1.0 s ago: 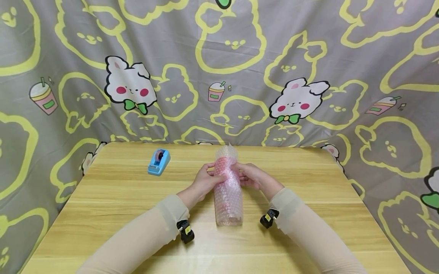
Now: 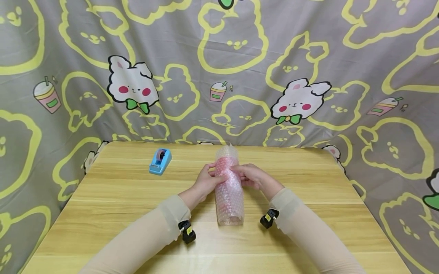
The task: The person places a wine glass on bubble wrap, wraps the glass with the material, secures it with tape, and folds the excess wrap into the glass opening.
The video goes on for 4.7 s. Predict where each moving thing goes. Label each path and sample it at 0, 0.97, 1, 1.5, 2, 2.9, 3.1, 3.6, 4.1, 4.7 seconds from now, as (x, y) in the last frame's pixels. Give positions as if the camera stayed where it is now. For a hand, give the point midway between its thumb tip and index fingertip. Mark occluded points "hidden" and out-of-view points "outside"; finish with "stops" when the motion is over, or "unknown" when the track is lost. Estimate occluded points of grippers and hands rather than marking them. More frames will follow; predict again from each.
left hand: (222, 171) (223, 170) (223, 170) (223, 170) (223, 171) (218, 175) (213, 175) (195, 165) (174, 155) (160, 152)

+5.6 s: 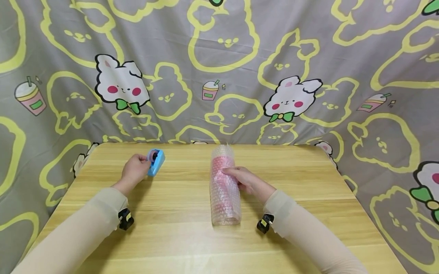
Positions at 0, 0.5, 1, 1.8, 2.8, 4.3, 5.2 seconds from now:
piece of clear tape: hidden hidden hidden hidden (149, 168) (154, 176) (183, 174)
left hand: (145, 160) (147, 162) (146, 162) (146, 159) (148, 165) (154, 180) (184, 175)

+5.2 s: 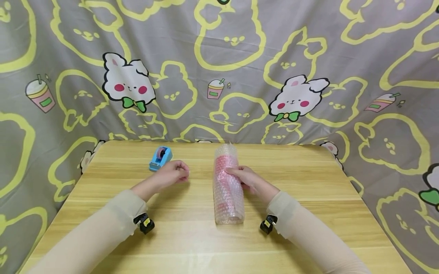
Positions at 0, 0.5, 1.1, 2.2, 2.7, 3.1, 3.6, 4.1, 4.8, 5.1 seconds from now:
piece of clear tape: (187, 173) (205, 162) (220, 159) (226, 159) (226, 160) (226, 161) hidden hidden hidden hidden
left hand: (188, 173) (205, 165) (221, 163) stops

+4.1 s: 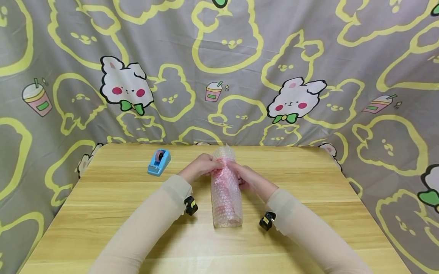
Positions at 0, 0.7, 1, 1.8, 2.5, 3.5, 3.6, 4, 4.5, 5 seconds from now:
red wine glass in bubble wrap: (226, 187) (227, 187) (226, 187) (226, 187) (227, 187) (226, 181) (226, 179) (227, 172) (229, 164) (228, 158)
left hand: (219, 168) (221, 167) (221, 168) (221, 168) (219, 169) (217, 161) (218, 158) (218, 152) (219, 147) (218, 147)
right hand: (228, 171) (229, 170) (229, 170) (229, 170) (229, 170) (229, 163) (230, 160) (233, 151) (235, 146) (236, 146)

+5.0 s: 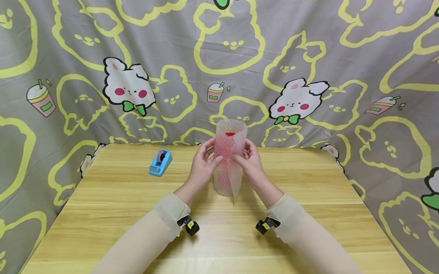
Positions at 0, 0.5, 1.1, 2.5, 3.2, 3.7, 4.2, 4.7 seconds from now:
left hand: (219, 147) (219, 149) (223, 145) (224, 141) (224, 140) (225, 141) (227, 142) (228, 146)
right hand: (237, 147) (238, 149) (236, 149) (236, 139) (239, 138) (236, 139) (236, 142) (237, 144)

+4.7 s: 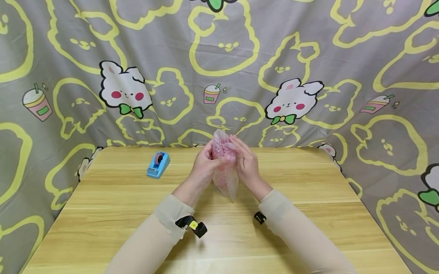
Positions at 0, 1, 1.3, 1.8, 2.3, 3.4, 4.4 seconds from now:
left hand: (225, 146) (227, 151) (229, 152) (229, 153) (229, 157) (227, 160) (227, 160)
right hand: (233, 144) (234, 145) (234, 145) (235, 144) (235, 144) (230, 157) (232, 158)

